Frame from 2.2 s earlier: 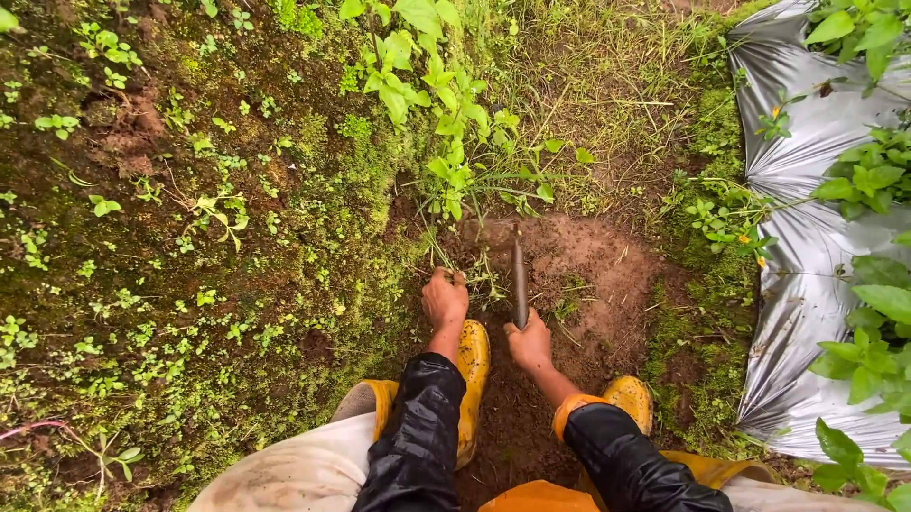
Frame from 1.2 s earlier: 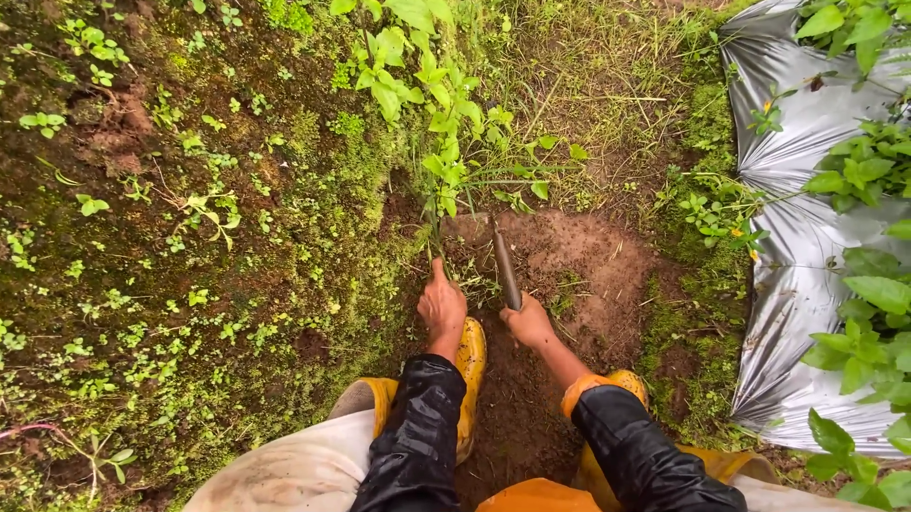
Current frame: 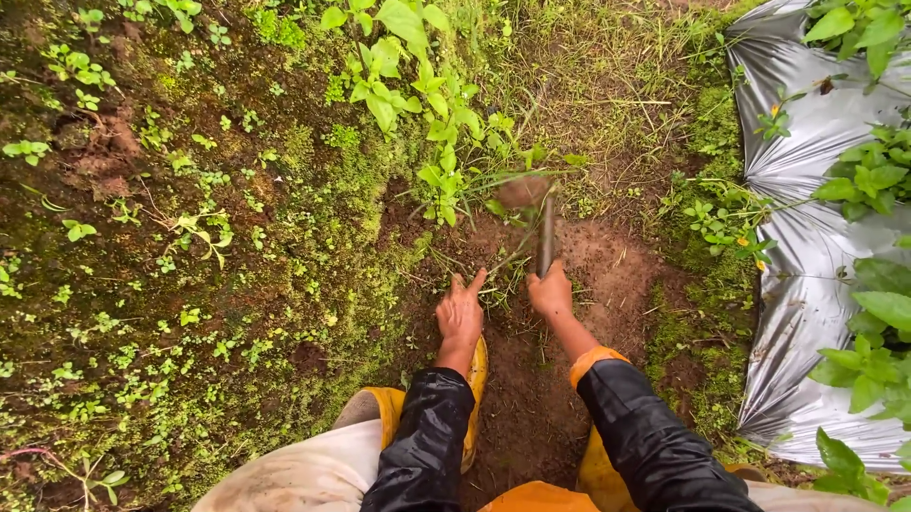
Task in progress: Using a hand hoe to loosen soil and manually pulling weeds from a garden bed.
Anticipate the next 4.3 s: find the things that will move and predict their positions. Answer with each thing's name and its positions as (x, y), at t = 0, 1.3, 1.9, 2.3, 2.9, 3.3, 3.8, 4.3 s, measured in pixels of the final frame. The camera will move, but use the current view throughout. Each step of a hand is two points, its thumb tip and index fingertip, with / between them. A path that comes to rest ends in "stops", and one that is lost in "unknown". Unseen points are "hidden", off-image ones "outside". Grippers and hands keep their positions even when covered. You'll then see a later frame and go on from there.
short-handled hand hoe: (548, 220) (571, 217) (535, 225) (529, 254) (558, 210) (542, 210) (551, 208) (525, 258)
right hand: (531, 277)/(544, 273) (531, 269)/(542, 270) (521, 278)/(527, 279) (520, 316)/(529, 310) (529, 258)/(540, 256) (520, 260)/(530, 257) (524, 258)/(532, 257) (526, 320)/(532, 311)

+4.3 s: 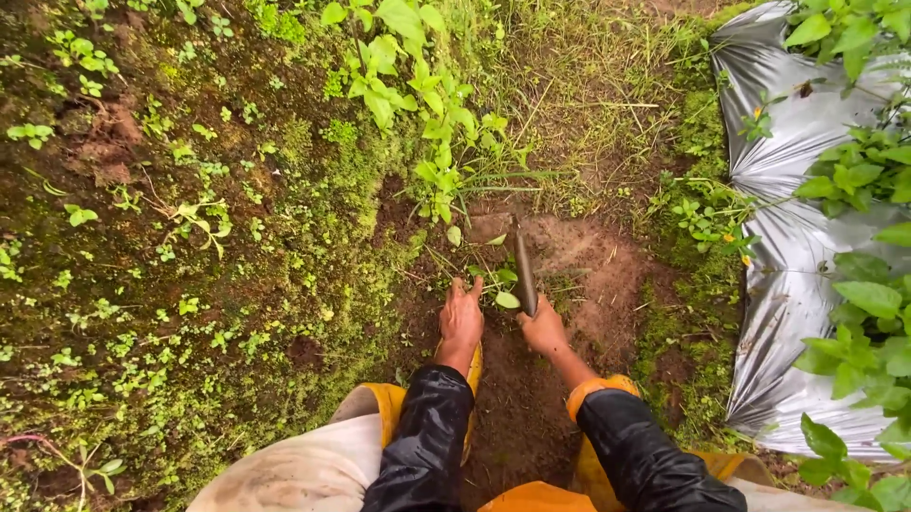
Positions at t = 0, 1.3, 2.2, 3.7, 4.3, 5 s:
short-handled hand hoe: (521, 253) (566, 218) (530, 258) (607, 311) (589, 290) (579, 290)
left hand: (466, 304)/(479, 277) (474, 309)/(483, 281) (494, 302)/(487, 290) (500, 305)/(494, 287) (495, 306)/(491, 291) (496, 300)/(492, 298)
right hand: (522, 314)/(528, 306) (529, 270)/(545, 268) (529, 315)/(535, 312) (554, 341)/(560, 348) (545, 332)/(557, 336) (537, 338)/(565, 331)

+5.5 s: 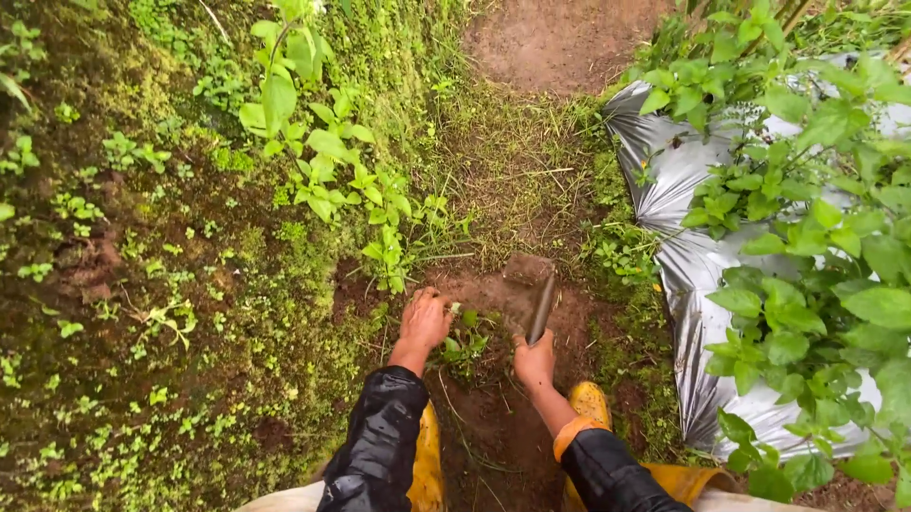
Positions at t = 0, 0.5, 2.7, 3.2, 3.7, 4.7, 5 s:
short-handled hand hoe: (547, 294) (542, 284) (519, 247) (526, 229) (530, 282) (553, 287) (549, 286)
left hand: (446, 313)/(448, 309) (429, 264)/(426, 263) unknown
right hand: (519, 337)/(531, 335) (512, 329)/(525, 328) (499, 289)/(510, 288) (510, 273)/(519, 269) (517, 328)/(528, 317) (530, 331)/(543, 322) (531, 326)/(548, 317)

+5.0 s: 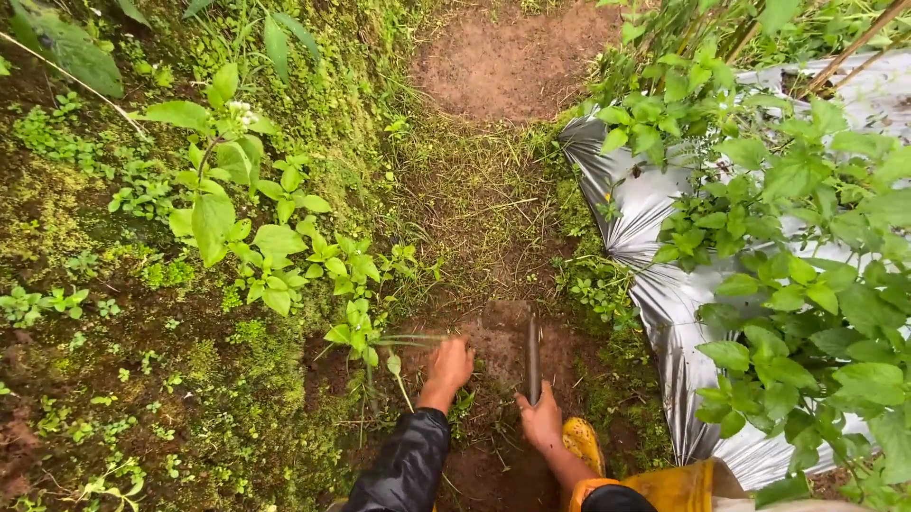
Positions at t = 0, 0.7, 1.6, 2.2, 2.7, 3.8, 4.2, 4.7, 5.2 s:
left hand: (469, 352)/(468, 334) (463, 360)/(460, 355) (457, 365)/(451, 358) stops

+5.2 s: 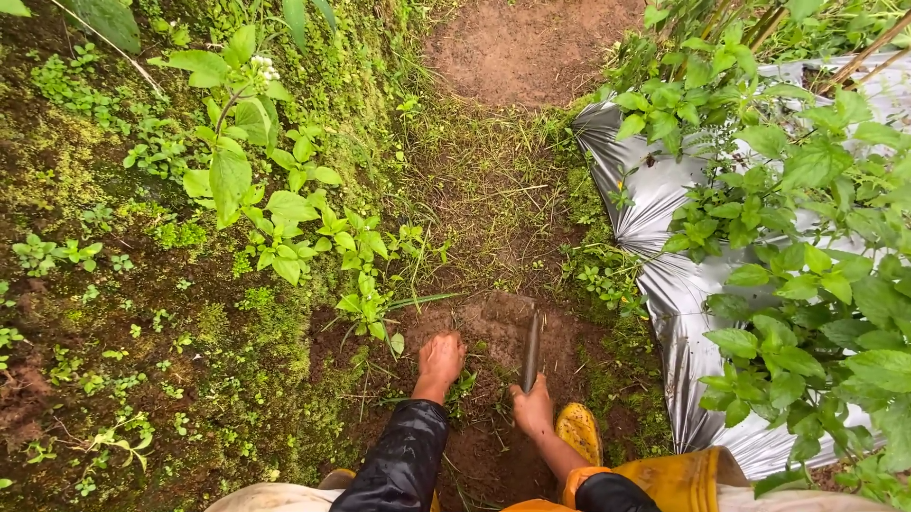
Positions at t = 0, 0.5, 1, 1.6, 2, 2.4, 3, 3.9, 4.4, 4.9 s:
short-handled hand hoe: (534, 337) (563, 316) (570, 286) (553, 290) (575, 285) (567, 292) (539, 311) (544, 299) (549, 287) (527, 311)
right hand: (514, 388)/(530, 370) (529, 359)/(543, 360) (534, 332)/(550, 333) (529, 333)/(544, 332) (534, 329)/(547, 331) (533, 333)/(547, 333) (523, 357)/(529, 357) (516, 339)/(532, 336) (520, 333)/(533, 330) (506, 358)/(520, 351)

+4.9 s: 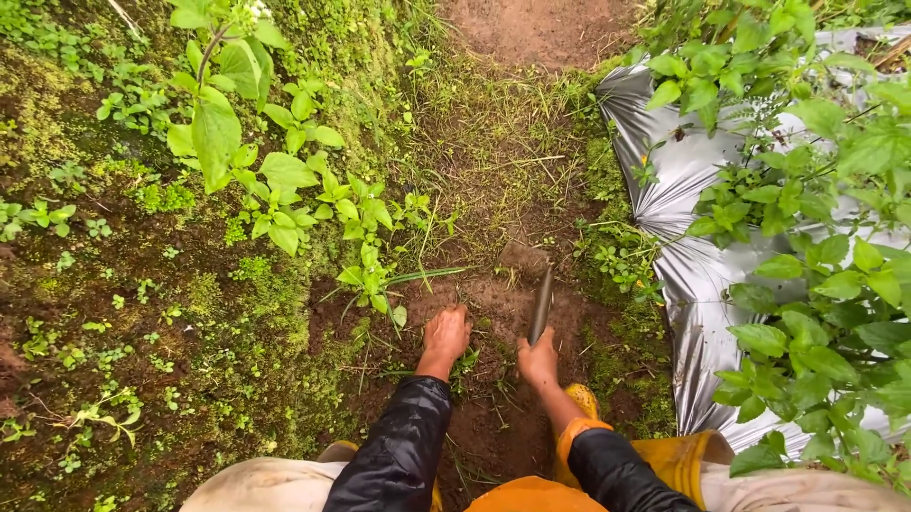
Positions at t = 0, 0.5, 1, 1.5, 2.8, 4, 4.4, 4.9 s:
short-handled hand hoe: (544, 292) (491, 337) (505, 316) (525, 308) (531, 297) (572, 266) (568, 263) (542, 264)
left hand: (465, 324)/(462, 318) (466, 335)/(471, 300) (469, 331)/(467, 306) (475, 331)/(469, 316) (465, 324)/(463, 316) (465, 325)/(463, 312) (465, 328)/(464, 314) (464, 331)/(464, 320)
right hand: (520, 338)/(534, 331) (487, 396)/(495, 372) (487, 369)/(501, 347) (502, 354)/(513, 352) (511, 338)/(516, 349) (531, 314)/(544, 317) (532, 311)/(546, 314) (517, 313)/(530, 311)

